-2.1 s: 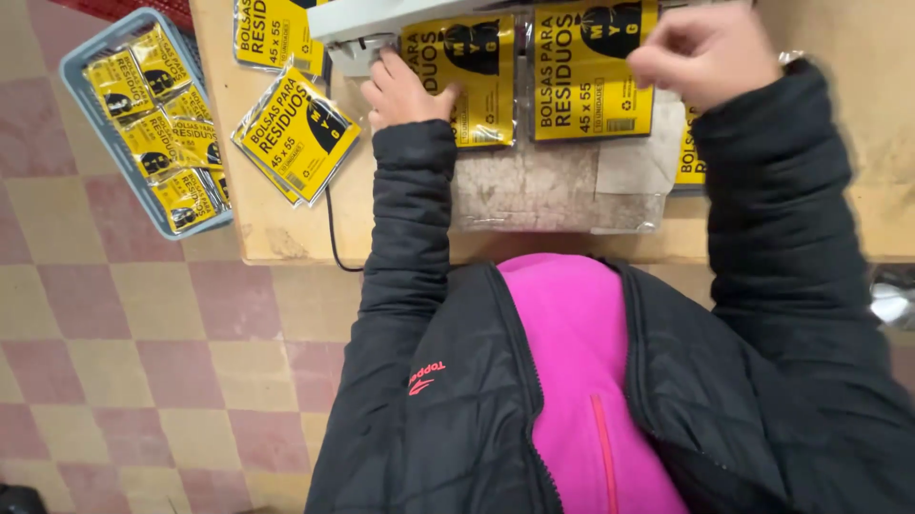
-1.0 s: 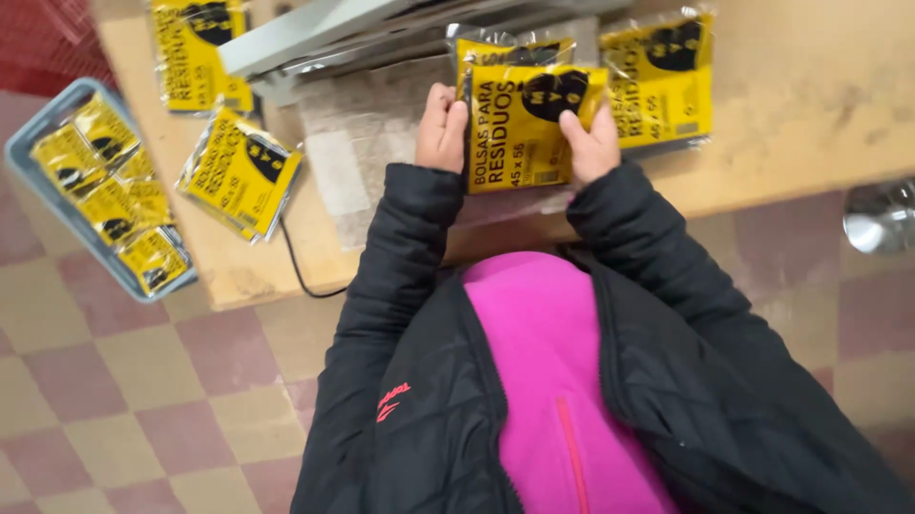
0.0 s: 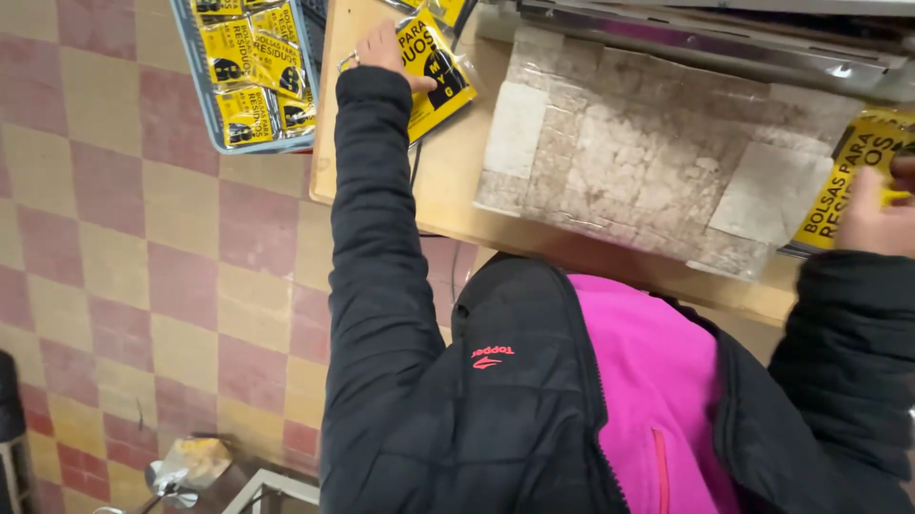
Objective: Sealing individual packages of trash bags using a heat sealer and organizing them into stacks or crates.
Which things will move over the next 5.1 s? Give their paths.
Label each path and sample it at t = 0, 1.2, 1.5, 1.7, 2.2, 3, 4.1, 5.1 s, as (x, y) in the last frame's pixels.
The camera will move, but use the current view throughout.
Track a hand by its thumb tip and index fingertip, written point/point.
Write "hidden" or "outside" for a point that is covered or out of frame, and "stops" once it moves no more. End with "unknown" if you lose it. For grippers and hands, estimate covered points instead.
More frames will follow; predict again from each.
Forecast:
yellow trash bag packet: (862, 183) (896, 189) stops
yellow trash bag packet: (425, 74) (639, 190) (677, 195) (696, 190) (727, 125) (695, 106) (783, 69) (783, 69)
yellow trash bag packet: hidden (428, 102) (409, 102) (447, 113) (600, 92) (585, 73) (633, 43) (633, 43)
left hand: (431, 81)/(390, 22) (422, 49)/(408, 37) (400, 39)/(392, 37) (413, 106)/(413, 101) (558, 22)/(551, 15) (539, 13)/(518, 17) (703, 178)/(736, 116) (719, 155)/(739, 129)
right hand: (847, 191)/(863, 181) (711, 185)/(712, 176) (760, 180)/(759, 182) (783, 164)/(775, 171) (819, 68)/(817, 69) (851, 29)/(826, 45) outside unknown

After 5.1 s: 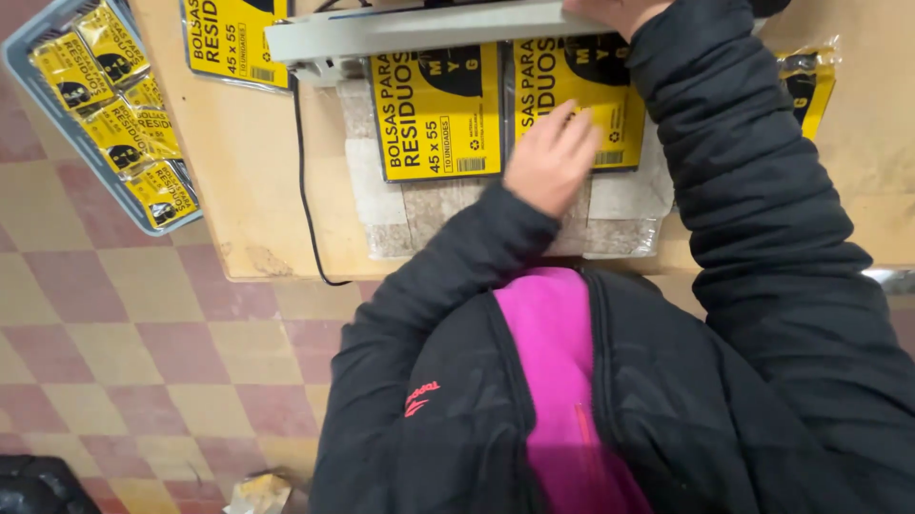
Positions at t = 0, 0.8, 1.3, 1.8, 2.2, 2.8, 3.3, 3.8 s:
yellow trash bag packet: (578, 97) (578, 97) (578, 97) (578, 97) (620, 81) (637, 154) (737, 144) (714, 136)
yellow trash bag packet: (437, 109) (437, 109) (437, 109) (477, 97) (493, 108) (528, 154) hidden hidden
grey heat sealer arm: hidden hidden hidden outside (598, 27) (598, 27) (598, 27) hidden
left hand: (585, 156)/(594, 128) (592, 191)/(592, 136) (504, 169)/(511, 130) (480, 123)/(445, 92) (467, 106)/(422, 88) (515, 145)/(510, 115) (699, 133)/(687, 93) (664, 139)/(660, 110)

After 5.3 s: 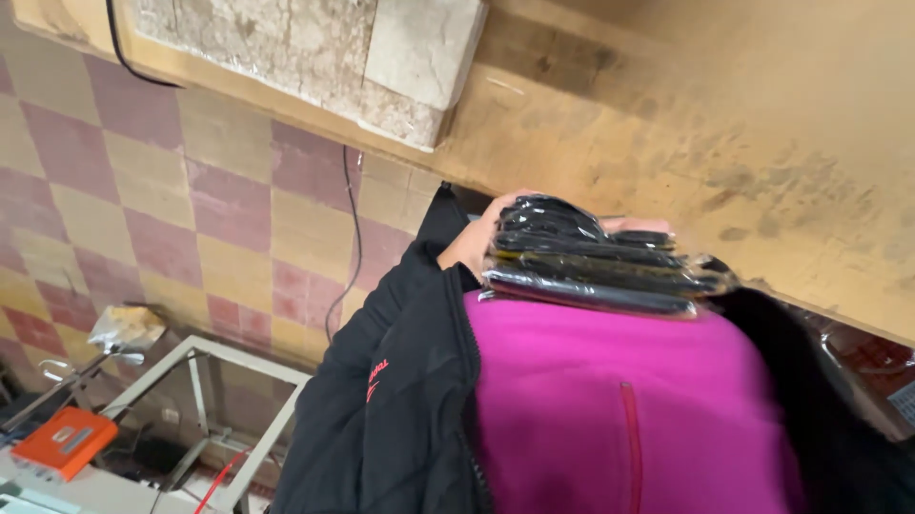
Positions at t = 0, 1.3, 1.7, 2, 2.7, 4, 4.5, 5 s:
stack of yellow trash bag packets: (593, 260) (616, 114) (620, 105) (603, 118) (617, 60) (558, 251) (586, 174) (598, 119)
left hand: (513, 266)/(532, 186) (532, 170)/(564, 5) (539, 101)/outside (523, 135)/(562, 34) (491, 181)/(540, 86) (516, 284)/(524, 250) (541, 199)/(549, 161) (574, 101)/(567, 52)
right hand: (612, 239)/(581, 237) (652, 123)/(690, 75) (698, 69)/(628, 59) (587, 148)/(634, 96) (611, 127)/(630, 81) (617, 282)/(612, 247) (594, 210)/(602, 176) (603, 154)/(619, 115)

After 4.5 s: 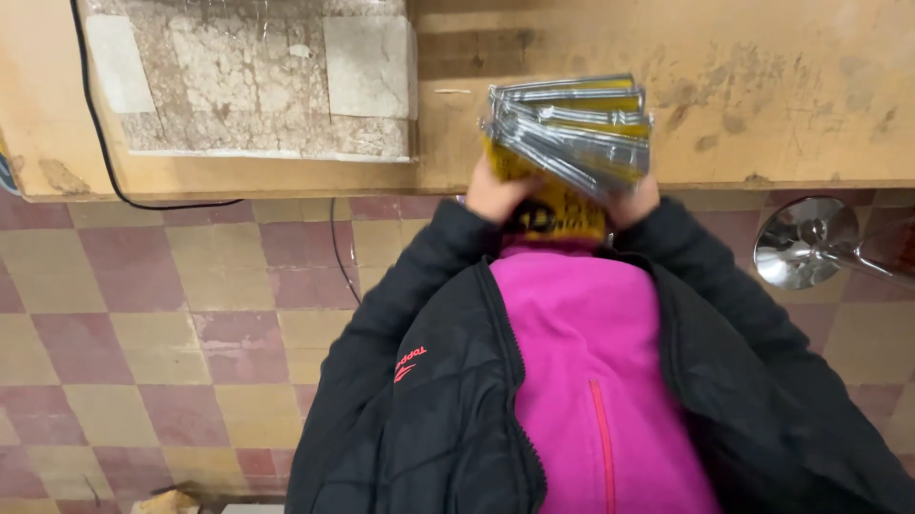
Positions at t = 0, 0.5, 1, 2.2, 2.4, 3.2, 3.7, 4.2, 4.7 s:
stack of yellow trash bag packets: (568, 150) (562, 108) (528, 145) (509, 133) (508, 133) (489, 100) (491, 105) (661, 29) outside
left hand: (538, 183)/(533, 149) (533, 106)/(513, 75) (513, 179)/(478, 113) (496, 164)/(474, 124) (495, 162)/(476, 123) (451, 132)/(392, 68) (462, 113)/(439, 76) (595, 97)/outside outside
right hand: (587, 180)/(582, 149) (574, 138)/(575, 104) (574, 145)/(541, 130) (517, 154)/(523, 130) (516, 154)/(523, 129) (497, 106)/(484, 63) outside/(599, 16) (656, 86)/(611, 41) outside

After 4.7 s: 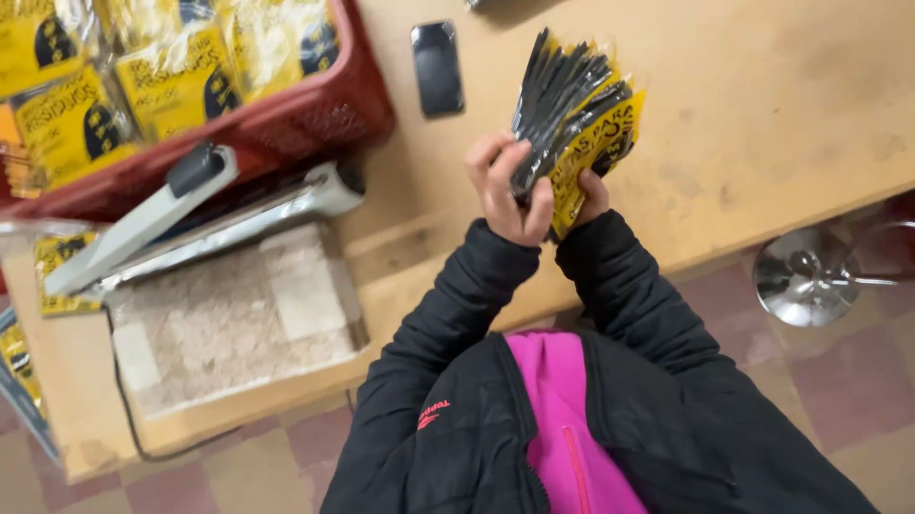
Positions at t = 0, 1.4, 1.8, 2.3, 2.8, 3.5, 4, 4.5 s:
stack of yellow trash bag packets: (579, 126) outside outside hidden hidden hidden hidden hidden
left hand: (543, 178)/(516, 138) outside (642, 103)/(632, 113) (332, 336)/(342, 340) (211, 371)/(218, 379) (245, 348)/(237, 362) (240, 353)/(237, 364) (108, 407)/(128, 373)

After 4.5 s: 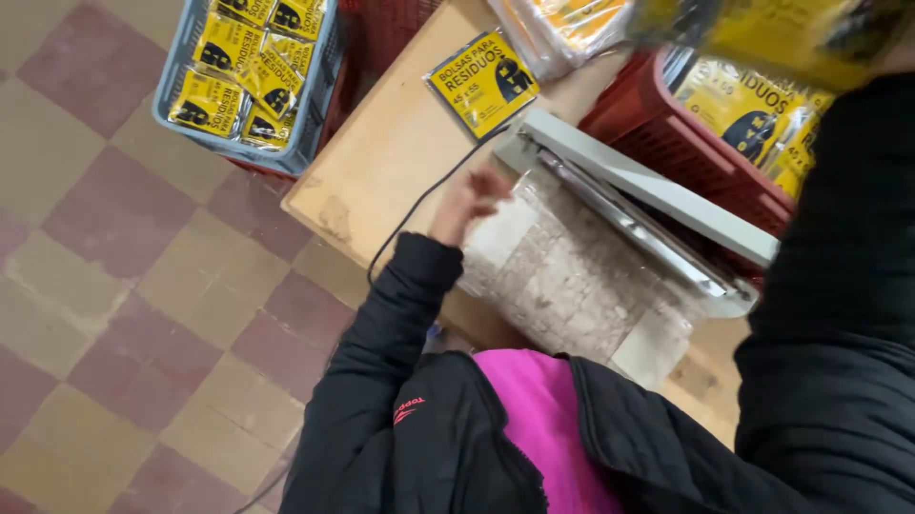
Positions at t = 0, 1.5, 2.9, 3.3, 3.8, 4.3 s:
bundle of yellow trash bag packets: (736, 103) (713, 118) (469, 92) (482, 80) (483, 91) (480, 93)
left hand: (472, 190)/(496, 180) (731, 138)/(753, 75) (441, 93)/(440, 80) (452, 82)/(446, 75) (449, 74)/(420, 51) (473, 62)/(456, 15)

